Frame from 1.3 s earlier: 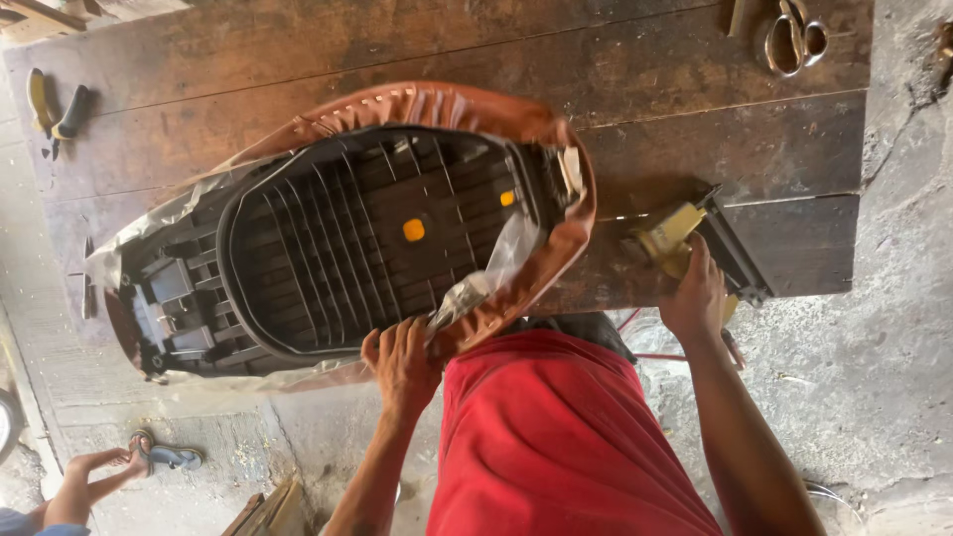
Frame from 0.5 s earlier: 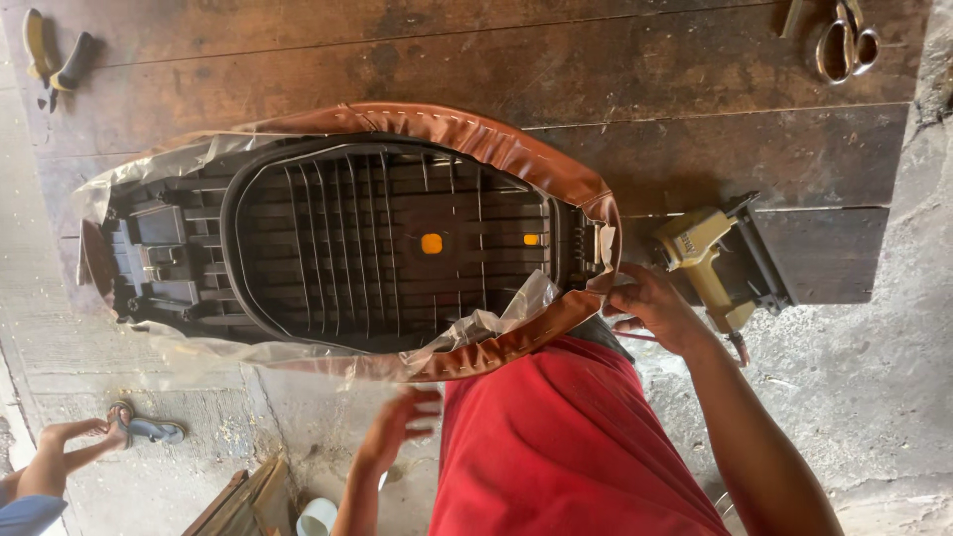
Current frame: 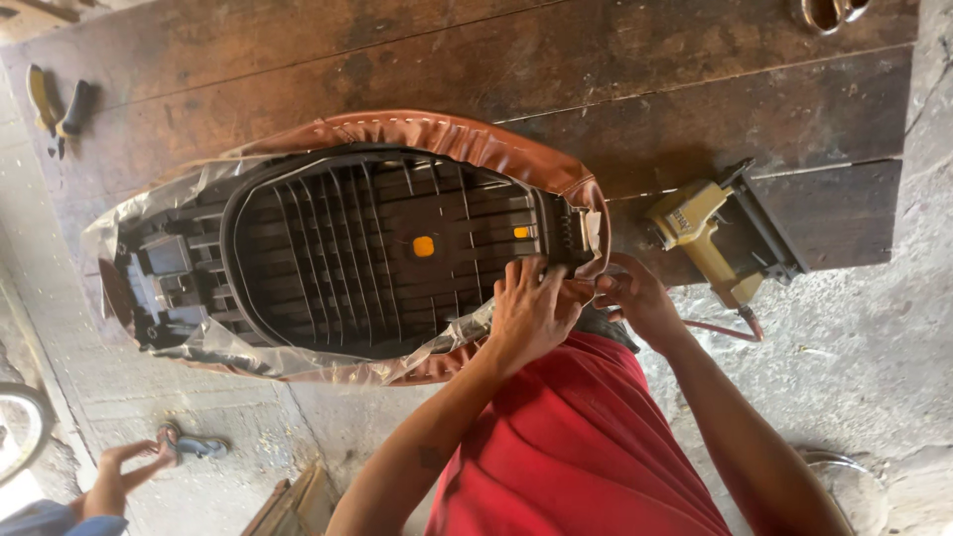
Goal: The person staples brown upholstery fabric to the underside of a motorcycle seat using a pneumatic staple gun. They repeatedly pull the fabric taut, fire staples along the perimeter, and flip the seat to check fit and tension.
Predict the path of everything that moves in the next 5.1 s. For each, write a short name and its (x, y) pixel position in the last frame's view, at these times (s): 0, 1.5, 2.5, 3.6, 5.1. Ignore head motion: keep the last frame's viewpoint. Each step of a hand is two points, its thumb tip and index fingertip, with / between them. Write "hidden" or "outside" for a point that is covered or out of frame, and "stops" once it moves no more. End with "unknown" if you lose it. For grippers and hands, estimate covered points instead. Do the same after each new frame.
motorcycle seat with brown cover: (350, 250) (347, 246) (332, 246) (305, 249) (309, 254)
yellow pneumatic staple gun: (718, 238) (718, 238) (705, 219) (646, 304) (665, 320)
left hand: (580, 306)/(564, 272) (578, 279)/(569, 269) (579, 274)/(572, 264) (572, 277)/(567, 267) (562, 300)/(563, 280)
right hand: (599, 279)/(599, 258) (593, 273)/(606, 253) (634, 236)/(703, 195) (630, 329)/(657, 306) (639, 347)/(651, 310)

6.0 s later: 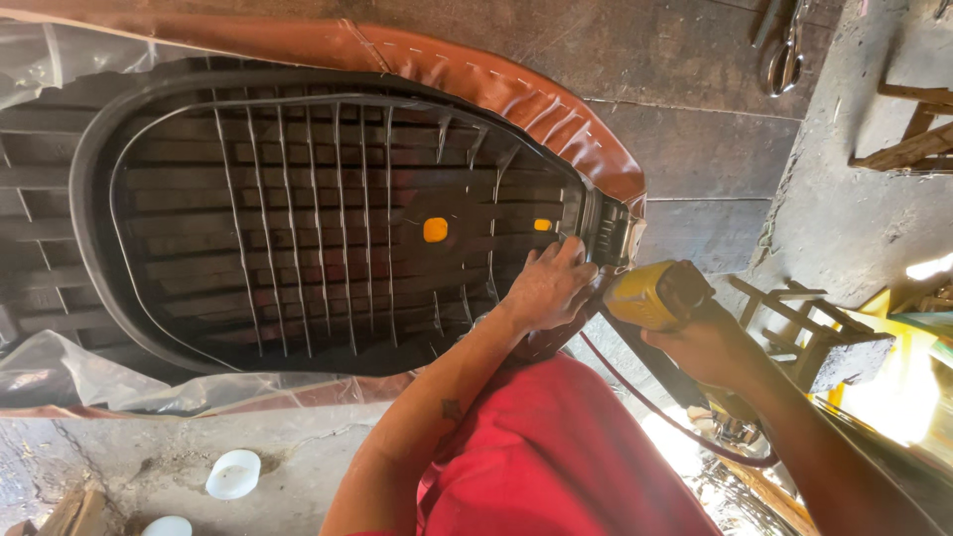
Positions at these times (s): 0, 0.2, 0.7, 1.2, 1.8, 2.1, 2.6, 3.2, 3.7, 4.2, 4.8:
motorcycle seat with brown cover: (283, 220) (283, 224) (284, 225) (294, 231) (363, 246) (383, 250) (358, 249) (315, 234) (301, 229) (327, 241) (389, 249)
yellow pneumatic staple gun: (664, 310) (670, 309) (651, 314) (714, 355) (646, 340) (657, 337) (701, 324) (694, 295) (678, 294) (728, 327) (649, 332)
left hand: (587, 295)/(591, 276) (582, 299)/(592, 277) (588, 295)/(592, 280) (593, 300)/(578, 289) (597, 293)/(590, 262) (606, 290)/(595, 277) (611, 274)/(595, 269) (618, 279)/(611, 271) (608, 283)/(605, 271) (606, 281)/(602, 264) (600, 301)/(629, 259)
right hand: (643, 335)/(659, 323) (649, 338)/(662, 323) (640, 350)/(639, 336) (686, 366)/(690, 352) (633, 359)/(645, 359) (644, 356)/(654, 343) (682, 342)/(686, 321) (691, 320)/(694, 293) (681, 320)/(687, 299) (705, 339)/(715, 316) (637, 352)/(643, 359)

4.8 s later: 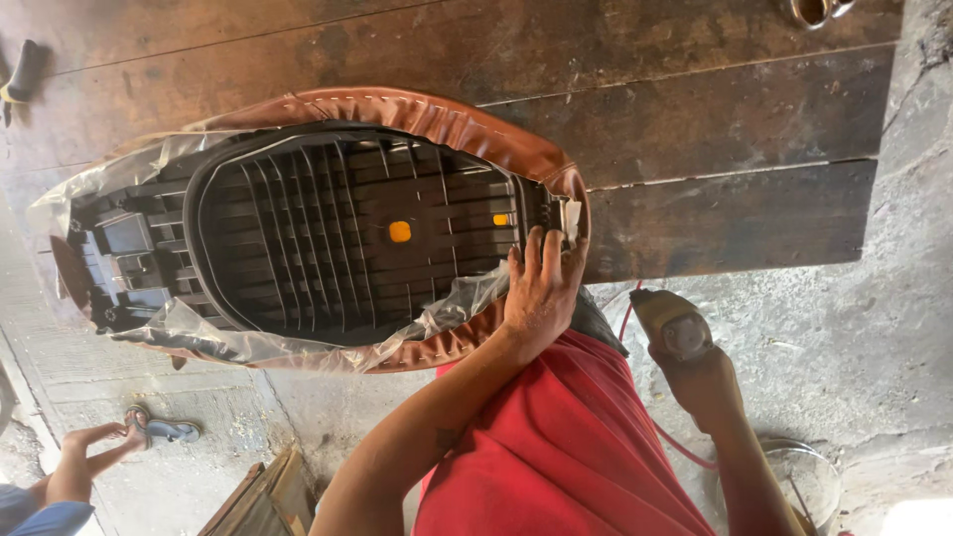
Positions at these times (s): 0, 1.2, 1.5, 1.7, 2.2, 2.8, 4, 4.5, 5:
motorcycle seat with brown cover: (316, 234) (311, 242) (298, 242) (298, 240) (331, 130) (328, 112) (338, 116) (335, 113) (342, 112)
yellow pneumatic staple gun: (673, 328) (711, 170) (713, 189) stops
left hand: (568, 284)/(580, 234) (346, 347)/(352, 329) (346, 332)/(354, 315) (336, 354)/(353, 336) (288, 254)/(320, 249) (398, 301)/(389, 286) (555, 287)/(536, 281) (567, 304)/(553, 284) (560, 297)/(553, 289)
right hand: (654, 350)/(676, 362) (682, 203)/(723, 155) (531, 100)/(540, 102) (538, 92)/(558, 113) (629, 219)/(620, 223) (580, 303)/(564, 297) (574, 302)/(575, 279) (569, 301)/(574, 267) (574, 300)/(579, 281)

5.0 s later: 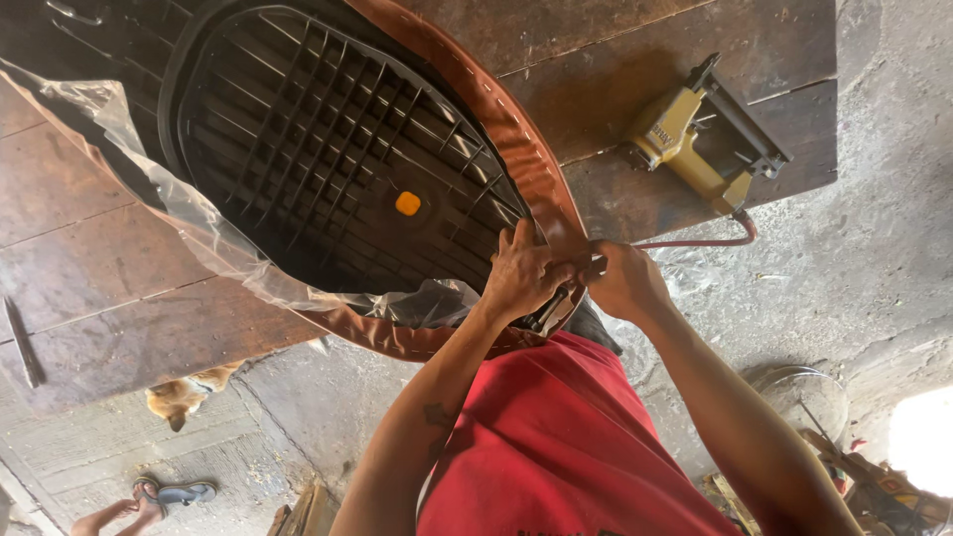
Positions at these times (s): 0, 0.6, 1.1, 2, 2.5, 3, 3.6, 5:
motorcycle seat with brown cover: (316, 131) (308, 140) (305, 157) (280, 161) (265, 157) (276, 160) (275, 165) (290, 178)
yellow pneumatic staple gun: (703, 138) (703, 138) (704, 123) (662, 315) (655, 319) (667, 336) (655, 321) (667, 275)
left hand: (571, 275)/(561, 268) (576, 272)/(558, 271) (583, 271)/(572, 261) (584, 271)/(578, 263) (582, 271)/(576, 261) (580, 270)/(575, 263) (583, 268)/(580, 261) (584, 243)/(582, 230)
right hand: (584, 274)/(584, 255) (651, 228)/(675, 182) (664, 167)/(710, 69) (657, 344)/(671, 281) (662, 356)/(652, 279) (675, 365)/(679, 306) (672, 360)/(685, 301) (691, 317)/(658, 240)

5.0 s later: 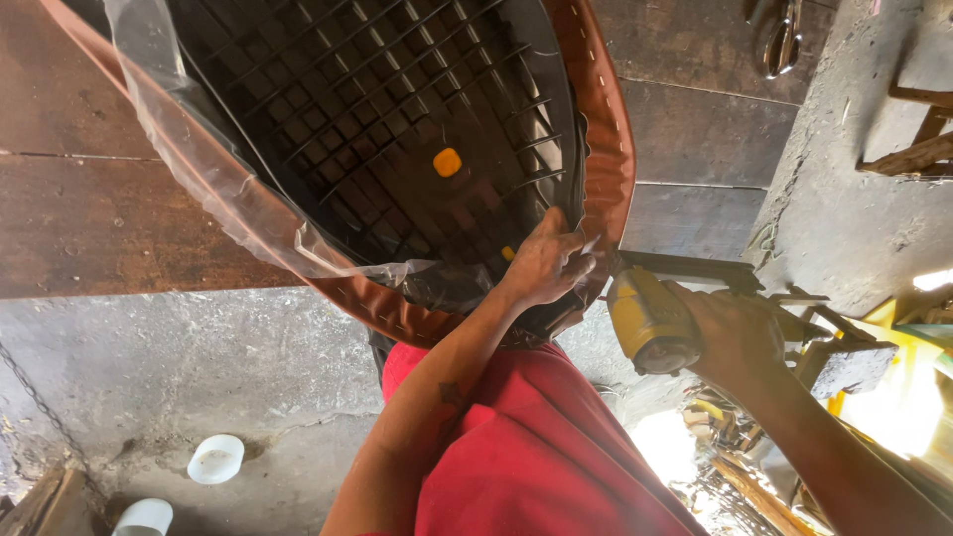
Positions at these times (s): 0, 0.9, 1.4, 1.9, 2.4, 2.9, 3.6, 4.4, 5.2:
motorcycle seat with brown cover: (357, 74) (360, 80) (362, 80) (366, 82) (362, 72) (358, 55) (352, 39) stops
yellow pneumatic staple gun: (663, 313) (666, 320) (668, 325) (649, 331) (690, 348) (651, 355) (687, 377) (722, 340) (616, 376)
left hand: (592, 263)/(589, 249) (591, 264)/(592, 249) (595, 259)/(588, 250) (591, 261)/(588, 248) (588, 265)/(578, 249) (593, 287)/(592, 268) (668, 381)/(679, 331) (725, 429)/(693, 368) (726, 171)/(711, 162)
right hand: (667, 352)/(667, 281) (663, 359)/(670, 290) (661, 359)/(672, 295) (646, 364)/(660, 303) (676, 371)/(695, 358) (630, 371)/(640, 355) (668, 380)/(661, 372) (720, 315)/(694, 310) (605, 345)/(577, 344)

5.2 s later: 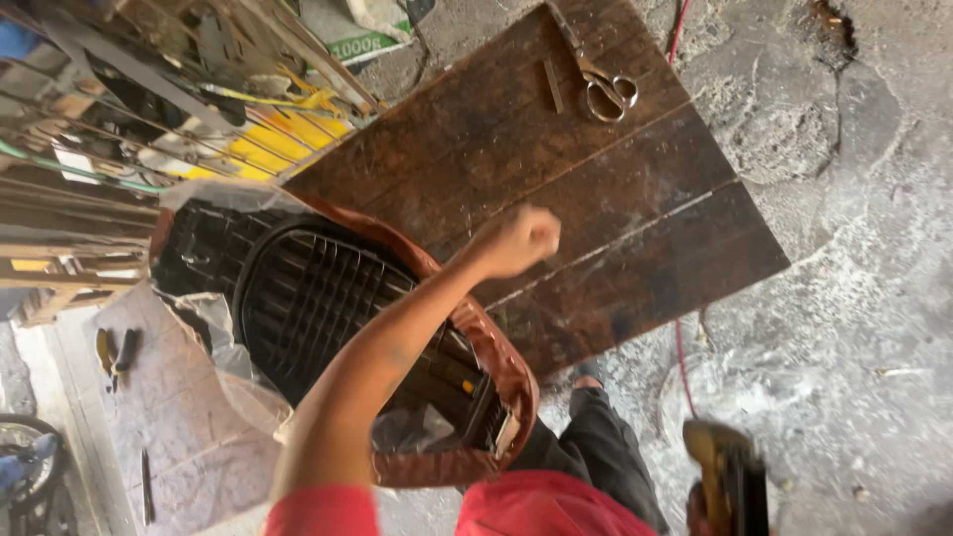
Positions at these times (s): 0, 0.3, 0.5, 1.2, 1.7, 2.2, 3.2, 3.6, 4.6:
motorcycle seat with brown cover: (331, 320) (331, 320) (331, 320) (331, 320) (331, 320) (331, 320) (336, 309) (348, 309) (349, 317)
yellow pneumatic staple gun: (730, 476) (724, 433) (721, 409) (707, 292) (666, 295) (665, 291) (645, 460) (635, 414) (666, 426)
strip of staples: (554, 85) (559, 79) (561, 77) (718, 336) hidden hidden hidden hidden hidden
left hand: (566, 240)/(562, 237) (585, 64)/(572, 31) (561, 94)/(551, 36) (702, 404)/(688, 264) (672, 375)/(677, 336) outside/(657, 463) (524, 380)/(497, 362) (538, 380)/(508, 353) (535, 381)/(512, 351)

